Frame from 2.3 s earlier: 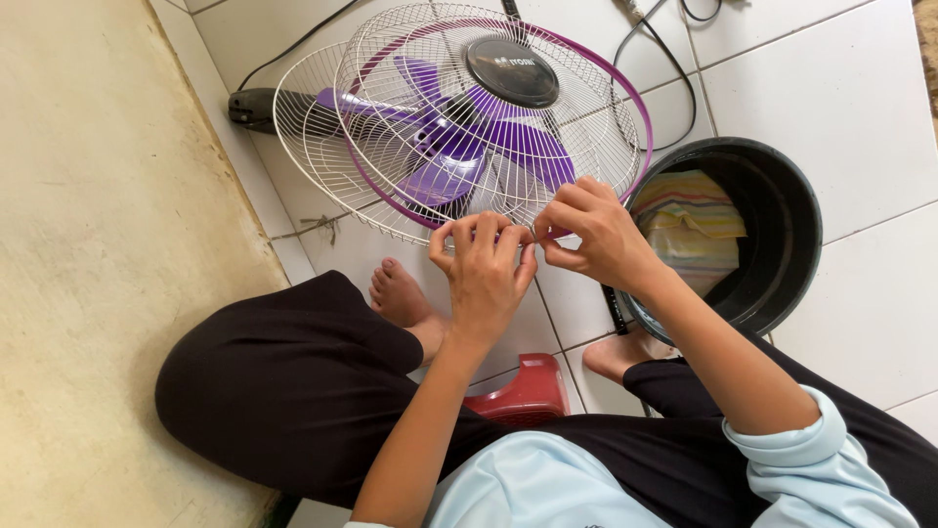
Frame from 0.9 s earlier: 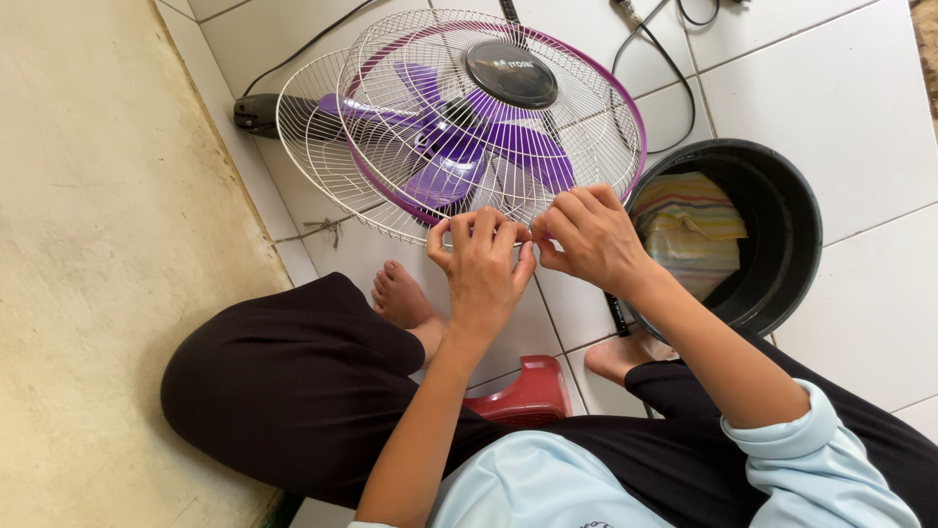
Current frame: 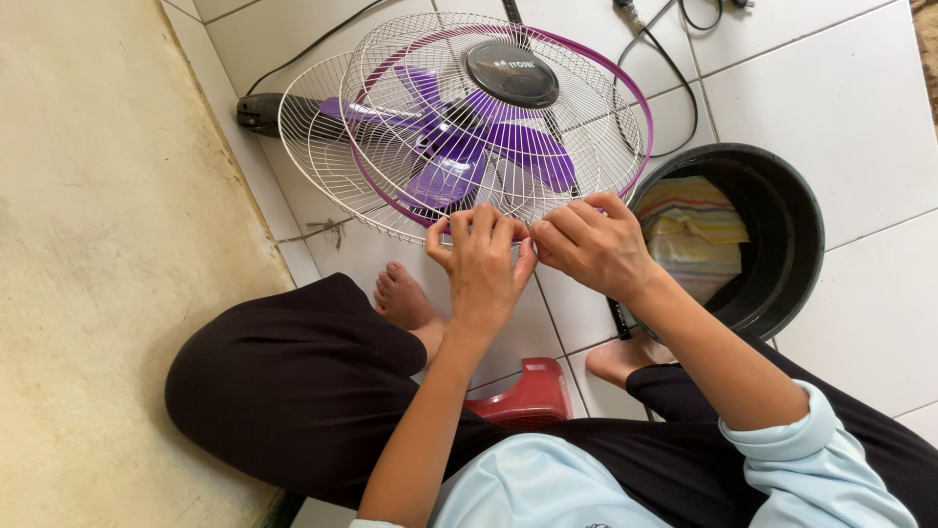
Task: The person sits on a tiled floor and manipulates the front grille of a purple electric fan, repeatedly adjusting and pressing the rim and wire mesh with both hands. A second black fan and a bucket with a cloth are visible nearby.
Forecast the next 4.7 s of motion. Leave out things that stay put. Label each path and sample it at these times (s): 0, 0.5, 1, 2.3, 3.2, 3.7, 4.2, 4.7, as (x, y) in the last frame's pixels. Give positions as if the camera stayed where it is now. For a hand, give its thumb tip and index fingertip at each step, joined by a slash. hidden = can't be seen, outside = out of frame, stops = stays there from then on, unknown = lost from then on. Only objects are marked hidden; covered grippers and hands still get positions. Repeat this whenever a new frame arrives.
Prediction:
white wire front fan grille with black badge: (492, 125) (492, 124) (494, 121) (498, 126) (505, 126) stops
right hand: (536, 236)/(543, 234) (536, 230)/(541, 227) (551, 237)/(551, 236) (550, 241)/(554, 233) (551, 248)/(551, 236) (541, 244)/(548, 238) (550, 240)/(540, 229) (540, 241)/(543, 236)

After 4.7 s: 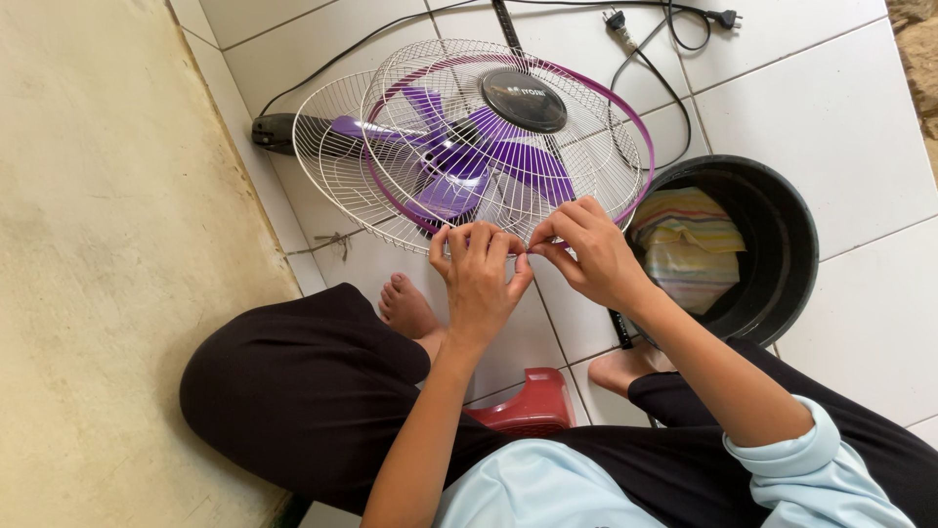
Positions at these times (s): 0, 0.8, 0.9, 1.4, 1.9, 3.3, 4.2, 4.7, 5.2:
white wire front fan grille with black badge: (503, 145) (504, 143) (502, 143) (501, 142) (491, 135) stops

